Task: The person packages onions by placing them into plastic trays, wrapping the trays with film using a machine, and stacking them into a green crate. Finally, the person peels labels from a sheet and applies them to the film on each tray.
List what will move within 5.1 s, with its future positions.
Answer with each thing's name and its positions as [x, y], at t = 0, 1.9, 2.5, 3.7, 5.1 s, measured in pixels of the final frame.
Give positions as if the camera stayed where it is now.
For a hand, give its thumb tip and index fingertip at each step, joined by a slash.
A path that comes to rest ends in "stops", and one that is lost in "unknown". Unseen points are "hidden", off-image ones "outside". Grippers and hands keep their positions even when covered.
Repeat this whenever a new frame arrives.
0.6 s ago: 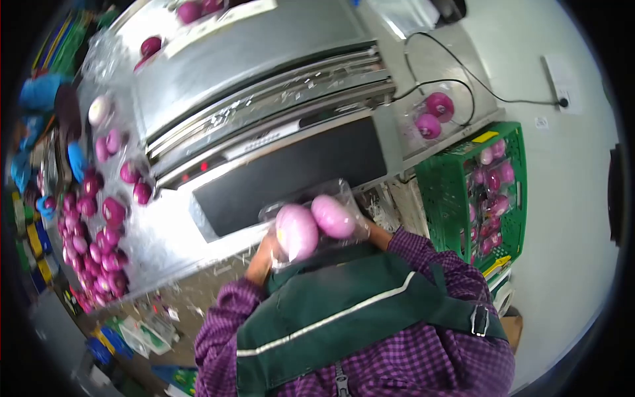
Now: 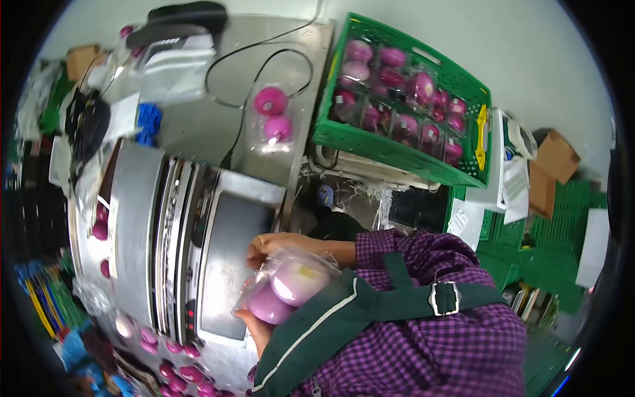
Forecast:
clear tray of two light purple onions: [149, 340] [149, 340] [149, 340] [117, 301] [95, 272]
clear wrapping film: [174, 243] [174, 243] [174, 243] [174, 243] [115, 238]
left hand: [232, 313]/[251, 276] [423, 97]/[422, 98] [137, 319]/[136, 311] [129, 337]/[124, 329] [62, 305]/[60, 295]
right hand: [268, 252]/[257, 262] [467, 95]/[470, 91] [119, 165]/[118, 164] [96, 282]/[96, 276] [39, 197]/[38, 198]

